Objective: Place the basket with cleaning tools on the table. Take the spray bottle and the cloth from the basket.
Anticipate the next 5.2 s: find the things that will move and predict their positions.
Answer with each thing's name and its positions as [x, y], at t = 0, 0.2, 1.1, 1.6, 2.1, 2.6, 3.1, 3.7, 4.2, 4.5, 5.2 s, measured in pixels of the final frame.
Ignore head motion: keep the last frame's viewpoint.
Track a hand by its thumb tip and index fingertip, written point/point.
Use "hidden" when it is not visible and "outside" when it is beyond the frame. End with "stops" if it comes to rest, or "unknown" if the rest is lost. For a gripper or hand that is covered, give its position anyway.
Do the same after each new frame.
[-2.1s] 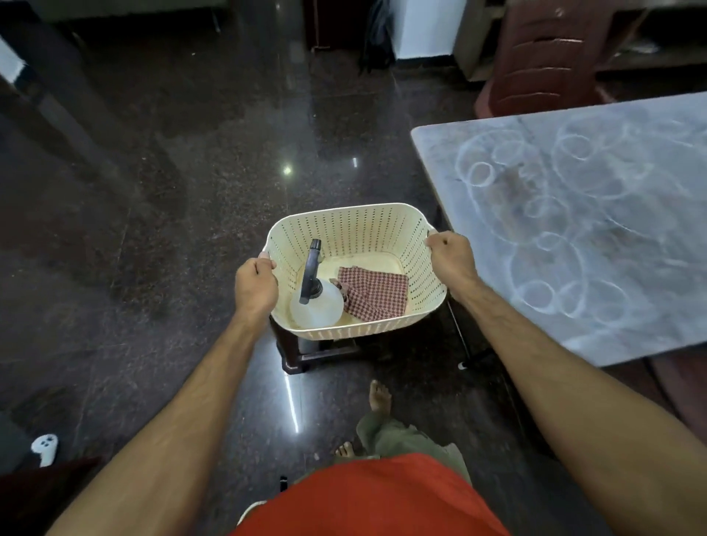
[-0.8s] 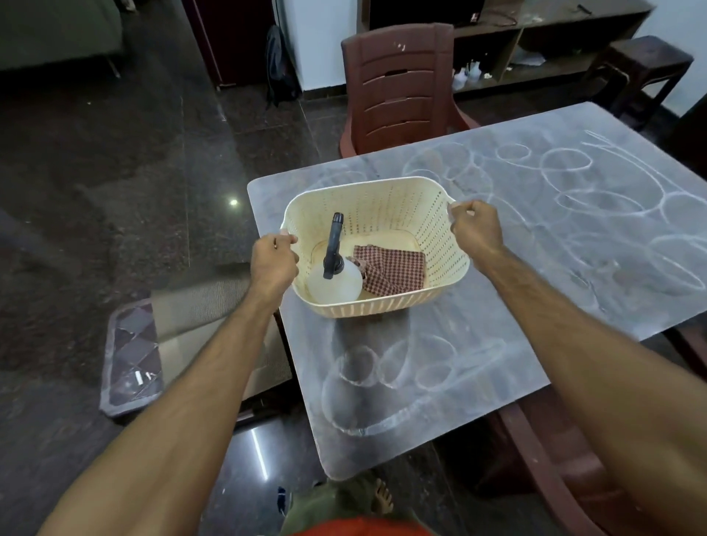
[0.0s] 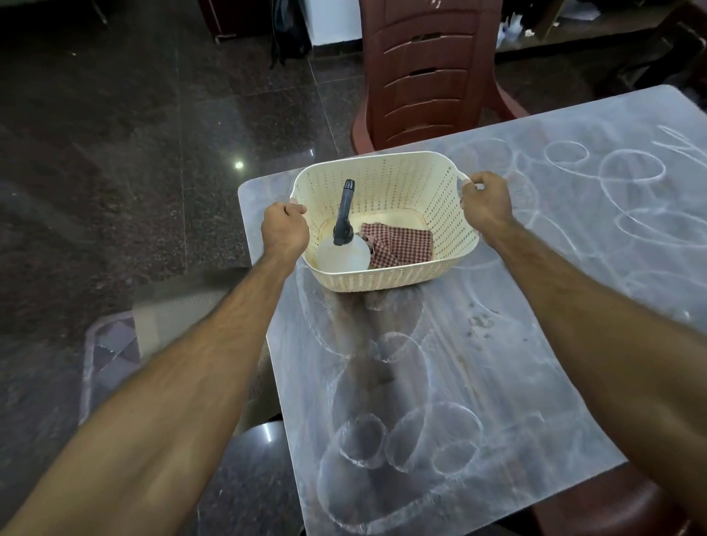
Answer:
white spray bottle with black nozzle: [342, 243] [342, 243] [347, 237] [346, 256] [343, 364] [343, 363] [342, 362] [347, 368] [402, 424] stops
red checkered cloth: [397, 244] [397, 244] [397, 244] [397, 244] [397, 244] [371, 247] [355, 256] [391, 227] [448, 188] [478, 298] [477, 348]
left hand: [287, 205]/[305, 208] [289, 203]/[308, 207] [354, 228]/[339, 224] [362, 238]/[340, 230] [356, 365]/[342, 357] [353, 362]/[334, 352] [354, 363]/[333, 349] [356, 366]/[338, 353] [347, 362]/[308, 327] [430, 317]/[405, 285] [450, 356]/[446, 364]
right hand: [467, 178]/[462, 185] [468, 182]/[462, 186] [476, 217]/[481, 206] [496, 212]/[493, 206] [452, 245]/[449, 250] [385, 262]/[383, 253] [367, 253]/[367, 253] [389, 221]/[389, 214] [463, 163]/[441, 155] [493, 248]/[496, 271] [486, 307]/[466, 319]

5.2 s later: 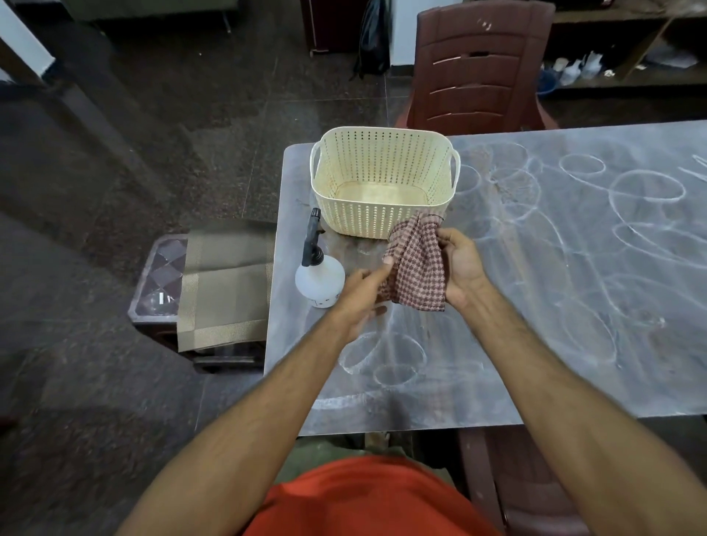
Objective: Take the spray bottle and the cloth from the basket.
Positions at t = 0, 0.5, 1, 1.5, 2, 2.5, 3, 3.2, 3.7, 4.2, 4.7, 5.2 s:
red checkered cloth: [418, 263] [412, 315] [416, 305] [426, 309] [418, 314] [424, 314] [423, 322] [421, 327] [416, 345] [419, 332] [471, 210] [444, 306]
left hand: [392, 260]/[394, 276] [381, 337]/[381, 320] [395, 337]/[396, 298] [362, 329]/[366, 285] [369, 319]/[363, 295] [378, 307]/[379, 304] [374, 360]/[377, 354] [374, 369]/[377, 365] [365, 407]/[372, 405] [383, 364]/[383, 360] [413, 158]/[417, 151] [384, 323]/[384, 320]
right hand: [429, 230]/[410, 234] [451, 299]/[451, 300] [397, 322]/[409, 330] [476, 316]/[475, 318] [468, 327]/[473, 326] [471, 336]/[476, 320] [473, 350]/[469, 333] [473, 354]/[469, 331] [465, 405]/[479, 389] [456, 379]/[452, 368] [545, 185]/[548, 165] [505, 351]/[502, 337]

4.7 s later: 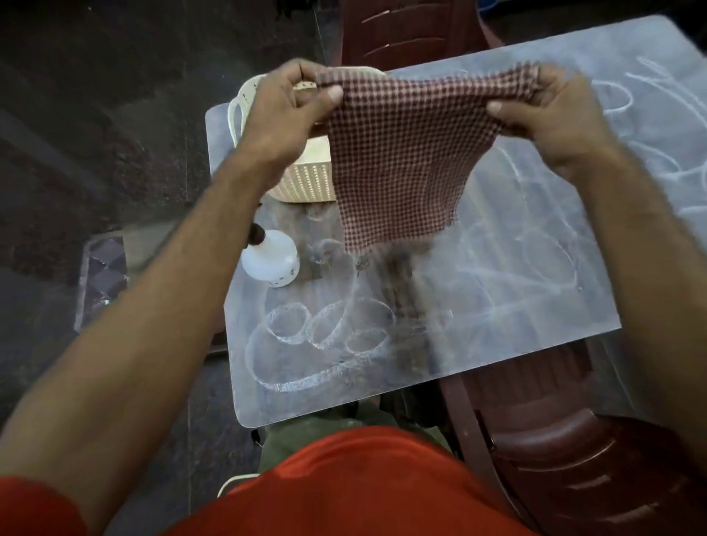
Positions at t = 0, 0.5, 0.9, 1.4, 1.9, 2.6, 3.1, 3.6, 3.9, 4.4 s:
red checkered cloth: [407, 155] [401, 266] [403, 292] [400, 272] [401, 276] [400, 294] [402, 293] [400, 290] [399, 287] [369, 275]
left hand: [335, 101]/[337, 91] [343, 294]/[343, 290] [348, 314]/[348, 313] [341, 253]/[341, 252] [347, 293]/[334, 290] [342, 314]/[339, 318] [401, 299]/[406, 265] [397, 307]/[400, 264] [389, 313]/[391, 272] [348, 260]/[355, 265]
right hand: [489, 112]/[490, 87] [470, 298]/[466, 285] [461, 320]/[453, 308] [439, 249]/[441, 236] [449, 276]/[467, 249] [451, 317]/[465, 296] [443, 309]/[460, 301] [428, 297]/[437, 296] [430, 286]/[441, 275] [350, 295]/[346, 262]

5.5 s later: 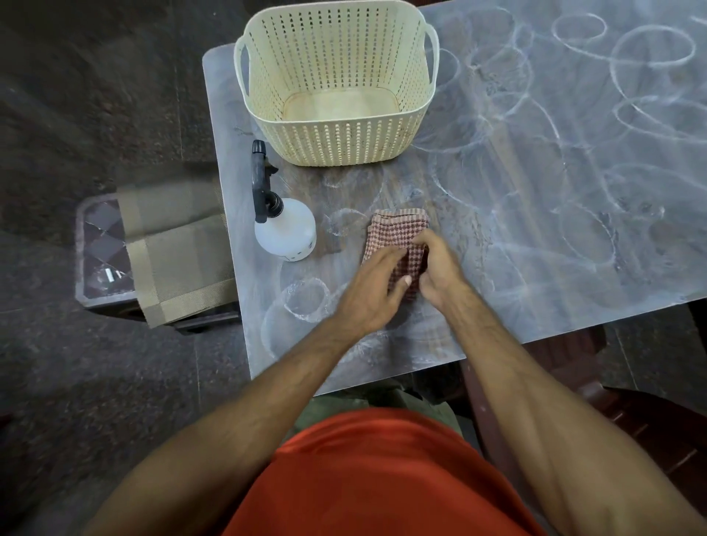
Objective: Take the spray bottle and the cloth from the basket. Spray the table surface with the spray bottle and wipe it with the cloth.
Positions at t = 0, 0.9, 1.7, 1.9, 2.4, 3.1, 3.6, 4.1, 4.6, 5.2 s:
white spray bottle with black nozzle: [282, 219] [282, 219] [220, 347] [193, 409] [183, 389] [242, 321] [236, 344] [199, 384] [213, 394] [206, 391]
red checkered cloth: [395, 243] [443, 222] [421, 261] [415, 273] [421, 292] [444, 295] [471, 307] [396, 326] [342, 362] [321, 364]
left hand: [406, 276]/[402, 246] [286, 237]/[247, 217] [252, 307]/[257, 292] [239, 385]/[243, 380] [216, 350]/[218, 343] [285, 294]/[280, 290] [291, 331]/[282, 327] [229, 354]/[238, 336] [232, 362]/[237, 345] [215, 357]/[218, 340]
right hand: [406, 241]/[399, 240] [448, 210]/[437, 205] [426, 252]/[426, 237] [418, 262]/[420, 248] [422, 284]/[426, 267] [443, 288]/[445, 273] [475, 295]/[482, 287] [370, 335]/[396, 318] [318, 384]/[327, 339] [297, 386]/[306, 339]

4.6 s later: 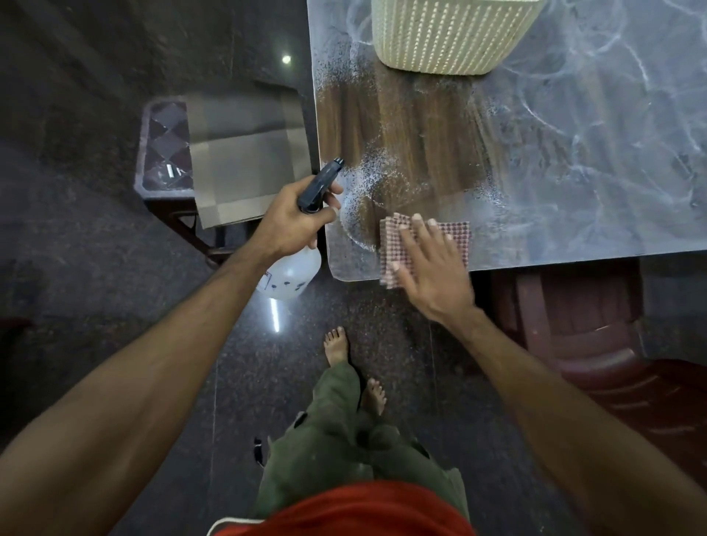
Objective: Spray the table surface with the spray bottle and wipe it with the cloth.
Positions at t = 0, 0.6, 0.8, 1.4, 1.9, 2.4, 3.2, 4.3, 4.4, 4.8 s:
white spray bottle with black nozzle: [292, 261] [281, 260] [276, 252] [262, 221] [258, 202] [257, 182] [264, 154] [305, 170] [307, 175] [311, 203]
red checkered cloth: [422, 248] [401, 247] [421, 197] [395, 171] [386, 175] [365, 201] [409, 111] [417, 234] [416, 214] [427, 241]
left hand: [332, 211]/[339, 196] [317, 204]/[320, 190] [312, 196]/[315, 184] [296, 161]/[297, 152] [291, 144]/[293, 135] [288, 123]/[290, 113] [301, 98]/[303, 91] [349, 112]/[348, 104] [350, 116]/[348, 108] [353, 141]/[350, 133]
right hand: [397, 264]/[407, 227] [377, 262]/[387, 224] [390, 202]/[415, 173] [363, 180]/[385, 150] [360, 186]/[377, 151] [344, 215]/[353, 176] [379, 112]/[400, 86] [389, 250]/[396, 213] [386, 229]/[398, 194] [400, 257]/[404, 218]

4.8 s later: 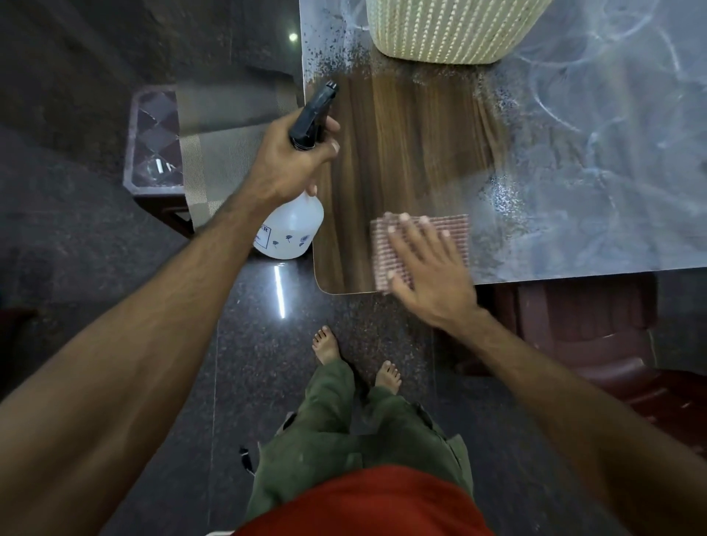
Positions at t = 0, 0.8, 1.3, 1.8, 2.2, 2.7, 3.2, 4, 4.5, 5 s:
white spray bottle with black nozzle: [291, 214] [362, 236] [388, 194] [397, 152] [426, 138] [420, 112] [402, 104] [471, 142] [528, 175] [566, 179]
red checkered cloth: [420, 252] [569, 197] [584, 201] [500, 204] [555, 177] [600, 124] [559, 123] [590, 184] [681, 206] [636, 233]
left hand: [336, 147]/[333, 137] [419, 173]/[416, 163] [452, 134]/[449, 126] [471, 119]/[468, 117] [504, 122]/[499, 119] [499, 77]/[504, 74] [479, 64]/[482, 61] [551, 112]/[551, 109] [614, 137]/[609, 134] [656, 136]/[647, 132]
right hand: [390, 270]/[396, 226] [530, 199]/[556, 171] [549, 203]/[573, 175] [468, 214]/[485, 179] [518, 176]/[542, 150] [565, 107]/[598, 96] [527, 113]/[554, 97] [554, 181]/[580, 155] [639, 198]/[668, 173] [603, 239]/[615, 206]

